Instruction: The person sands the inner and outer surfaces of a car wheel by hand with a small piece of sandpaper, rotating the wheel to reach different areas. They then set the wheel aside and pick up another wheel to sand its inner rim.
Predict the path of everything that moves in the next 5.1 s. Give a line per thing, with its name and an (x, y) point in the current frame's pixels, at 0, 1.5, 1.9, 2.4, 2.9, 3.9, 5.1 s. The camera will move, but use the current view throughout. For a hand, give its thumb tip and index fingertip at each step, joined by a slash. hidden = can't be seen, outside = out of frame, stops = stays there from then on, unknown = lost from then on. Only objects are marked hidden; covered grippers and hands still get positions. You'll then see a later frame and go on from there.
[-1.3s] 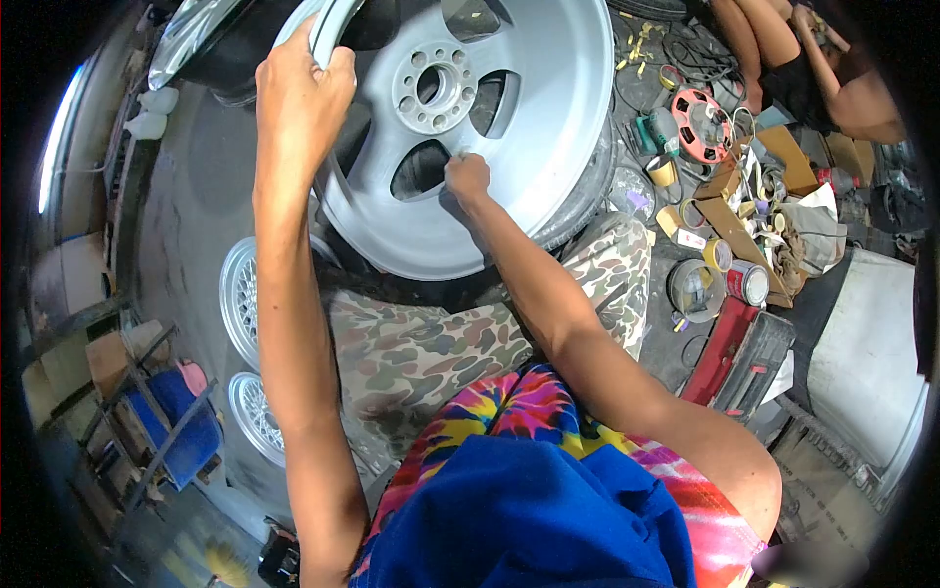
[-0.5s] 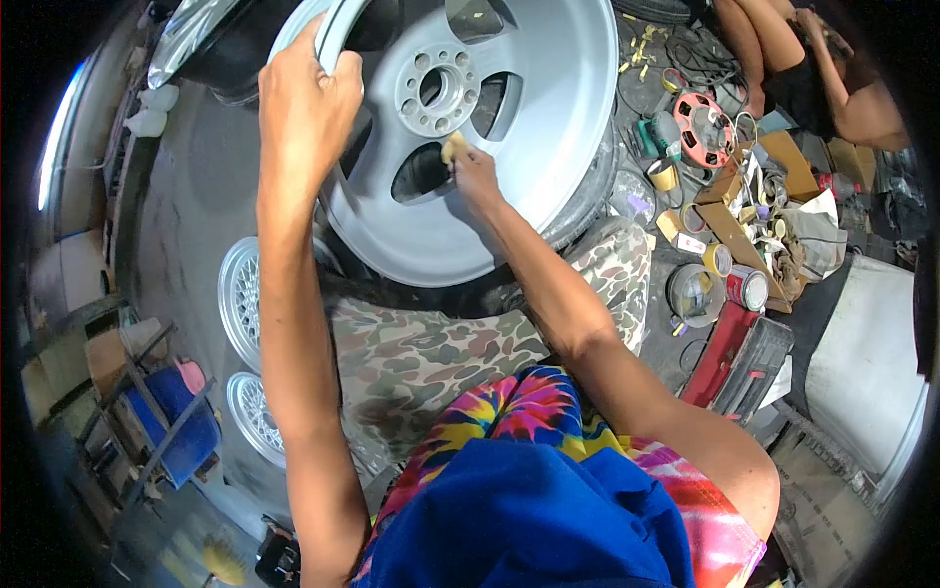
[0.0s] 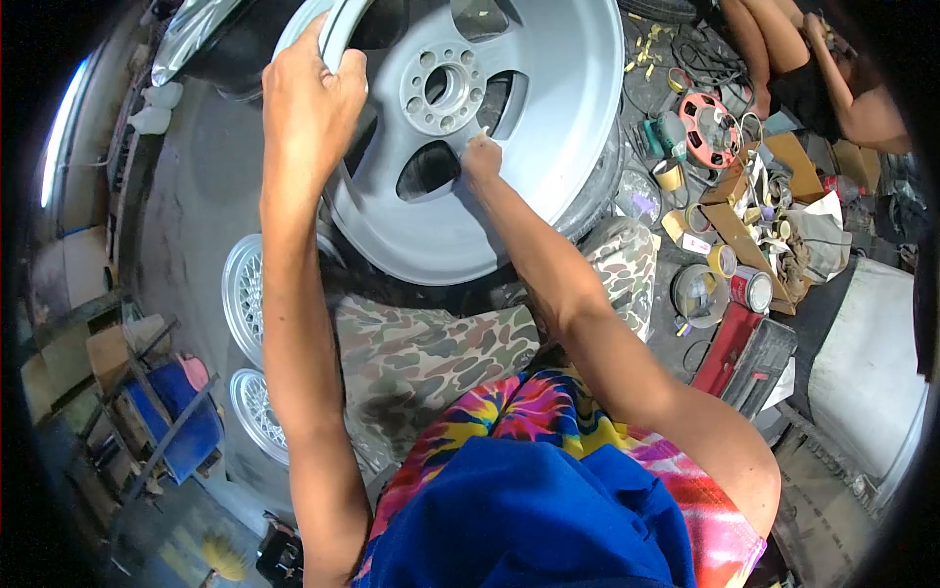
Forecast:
grey five-spoke car wheel: (454, 112) (431, 117) (426, 115) (440, 107) (433, 100) (420, 103) (424, 102)
small piece of sandpaper: (479, 138) (489, 160) (456, 184) (487, 151) (514, 65) (523, 64) (512, 75)
left hand: (345, 43)/(336, 5) (354, 49)/outside (349, 53)/(350, 0) (357, 47)/(349, 12) (347, 45)/(340, 15) (346, 62)/(337, 17) (339, 52)/(331, 5)
right hand: (468, 131)/(466, 133) (490, 164)/(495, 165) (465, 176)/(474, 176) (484, 145)/(487, 146) (523, 76)/(518, 56) (526, 71)/(529, 65) (513, 82)/(511, 64)

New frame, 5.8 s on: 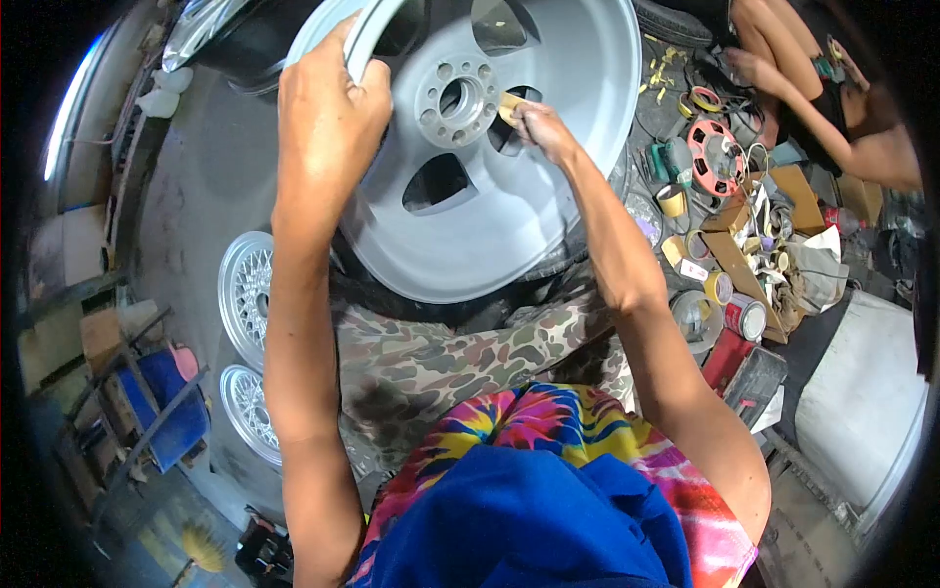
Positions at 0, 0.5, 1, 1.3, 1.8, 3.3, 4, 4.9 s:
small piece of sandpaper: (510, 107) (530, 71) (505, 68) (501, 66) (504, 67) (419, 146) (504, 116) (498, 167)
right hand: (514, 107)/(500, 104) (521, 75)/(513, 68) (515, 64)/(500, 63) (515, 62)/(505, 71) (494, 63)/(490, 62) (436, 152)/(431, 140) (500, 108)/(492, 106) (494, 175)/(498, 175)

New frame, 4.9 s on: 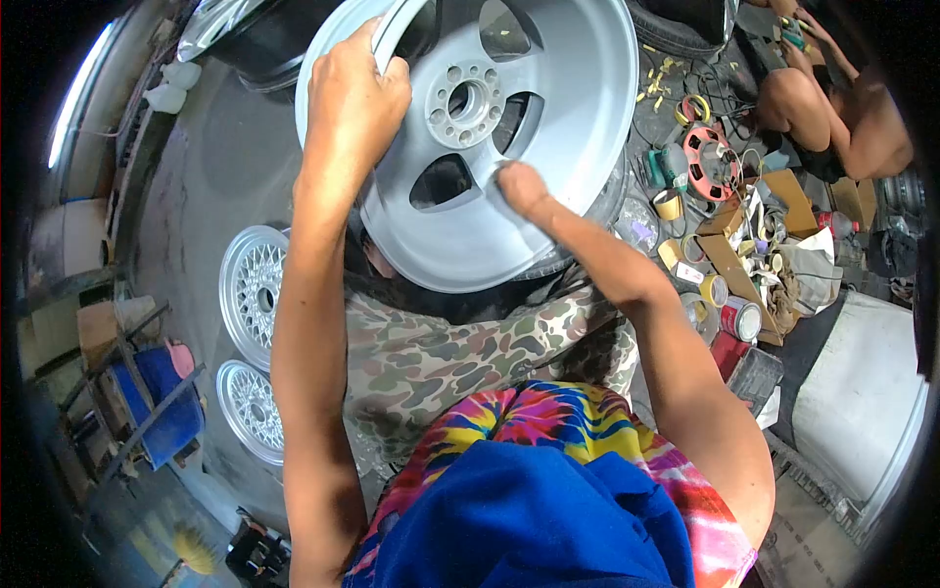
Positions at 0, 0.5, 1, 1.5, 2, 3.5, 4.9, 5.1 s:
grey five-spoke car wheel: (472, 121) (465, 120) (467, 126) (458, 124) (461, 127) (451, 131) (465, 118) (465, 119)
small piece of sandpaper: (501, 169) (460, 213) (405, 209) (506, 133) (587, 84) (543, 154) (450, 236) (512, 164)
left hand: (394, 55)/(392, 18) (395, 55)/(391, 17) (397, 57)/(396, 16) (402, 66)/(396, 19) (396, 51)/(394, 19) (332, 66)/(317, 59) (310, 29)/(308, 70) (325, 26)/(327, 63)
right hand: (497, 176)/(501, 177) (490, 209)/(481, 206) (420, 203)/(414, 204) (385, 128)/(373, 132) (607, 111)/(581, 95) (554, 164)/(543, 148) (462, 235)/(455, 230) (513, 173)/(506, 167)

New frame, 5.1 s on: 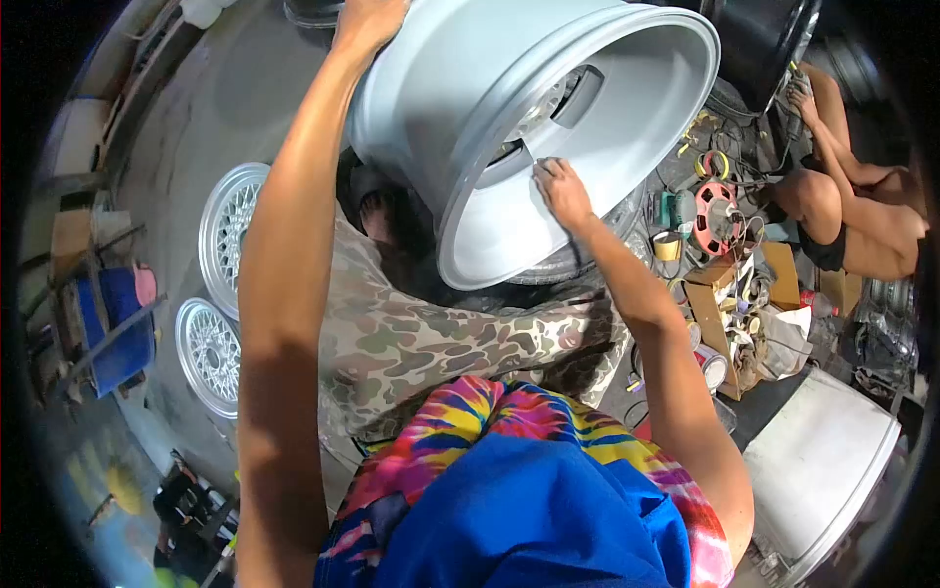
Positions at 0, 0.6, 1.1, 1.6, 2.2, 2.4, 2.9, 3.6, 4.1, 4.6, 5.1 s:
grey five-spoke car wheel: (521, 115) (519, 108) (515, 108) (517, 110) (527, 111) (528, 113) (531, 112) (541, 113) (532, 111) stops
small piece of sandpaper: (539, 169) (511, 166) (498, 191) (543, 164) (544, 189) (544, 198) (472, 233) (474, 190) (505, 193) (476, 184) (521, 161)
left hand: outside/(403, 14) outside outside outside/(390, 7) (365, 77)/(376, 111) (368, 78)/(375, 104) (365, 81)/(377, 110) (374, 64)/(383, 97) outside outside/(401, 18) outside/(409, 12)
right hand: (537, 178)/(532, 170) (496, 172)/(511, 174) (483, 176)/(497, 178) (541, 179)/(535, 164) (510, 124)/(493, 127) (546, 208)/(535, 191) (482, 247)/(470, 234) (454, 189)/(440, 184) (503, 199)/(498, 187) (476, 189)/(469, 179) (523, 167)/(526, 162)

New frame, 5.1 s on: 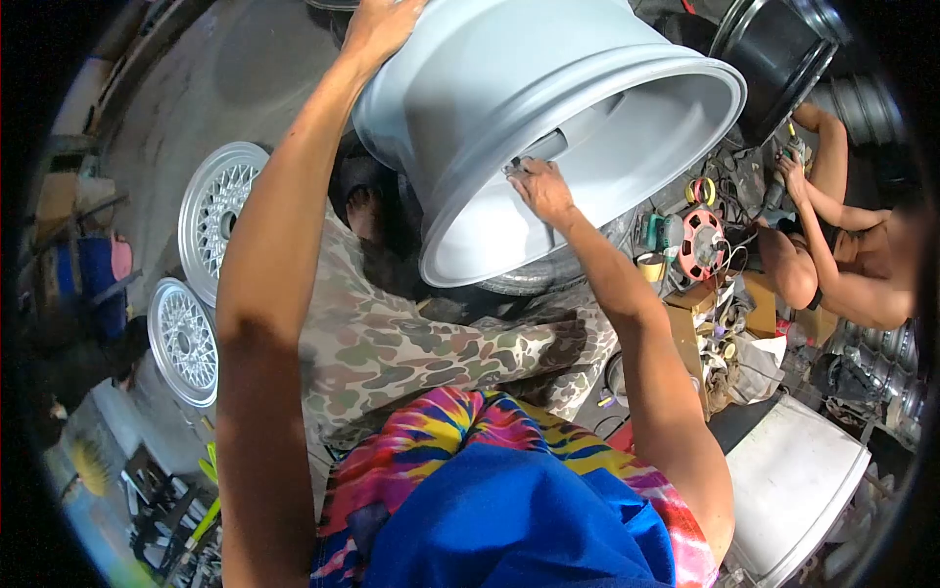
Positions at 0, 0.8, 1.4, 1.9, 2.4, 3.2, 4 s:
grey five-spoke car wheel: (536, 118) (523, 114) (521, 112) (517, 115) (535, 117) (538, 112) (546, 124)
small piece of sandpaper: (515, 171) (539, 169) (557, 169) (481, 211) (492, 191) hidden (465, 249)
left hand: outside/(427, 5) outside/(420, 7) outside/(414, 14) outside/(379, 21) (375, 73)/(378, 86) (373, 78)/(375, 109) (386, 63)/(389, 77)
right hand: (516, 177)/(520, 172) (531, 156)/(539, 152) (546, 172)/(549, 163) (480, 208)/(478, 197) (487, 193)/(485, 188) (462, 193)/(459, 190) (472, 255)/(459, 234)

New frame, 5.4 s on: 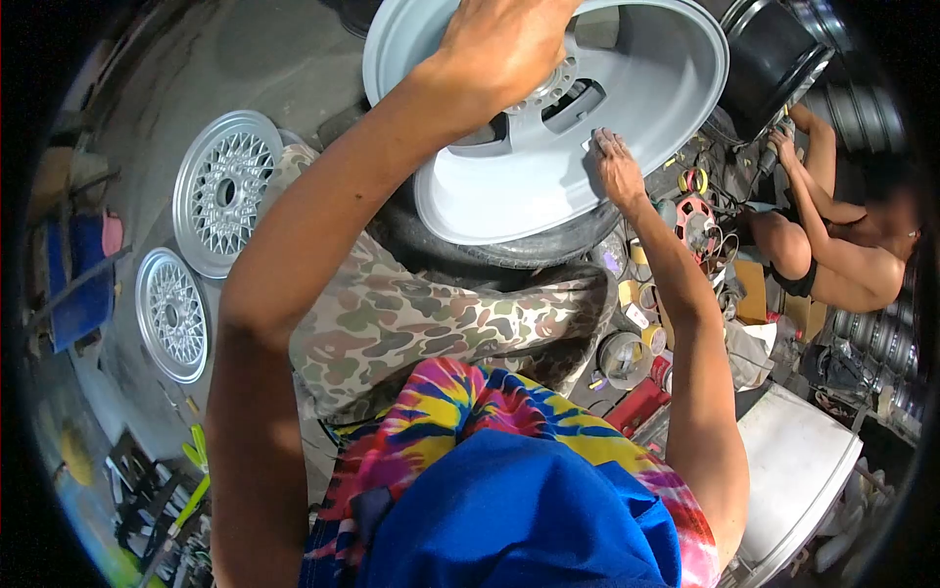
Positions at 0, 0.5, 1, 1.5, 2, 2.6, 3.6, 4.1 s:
small piece of sandpaper: (599, 140) (511, 180) (493, 156) (496, 164) (453, 161) (601, 118) (485, 197) (527, 196)
left hand: (553, 13)/outside (555, 9)/outside (558, 26)/outside (574, 32)/outside (565, 17)/outside (563, 14)/outside (564, 9)/outside (564, 17)/(574, 6)
right hand: (596, 161)/(588, 138) (513, 186)/(507, 172) (507, 164)/(508, 162) (500, 162)/(498, 156) (451, 150)/(450, 149) (596, 141)/(592, 124) (510, 212)/(492, 185) (535, 207)/(526, 189)

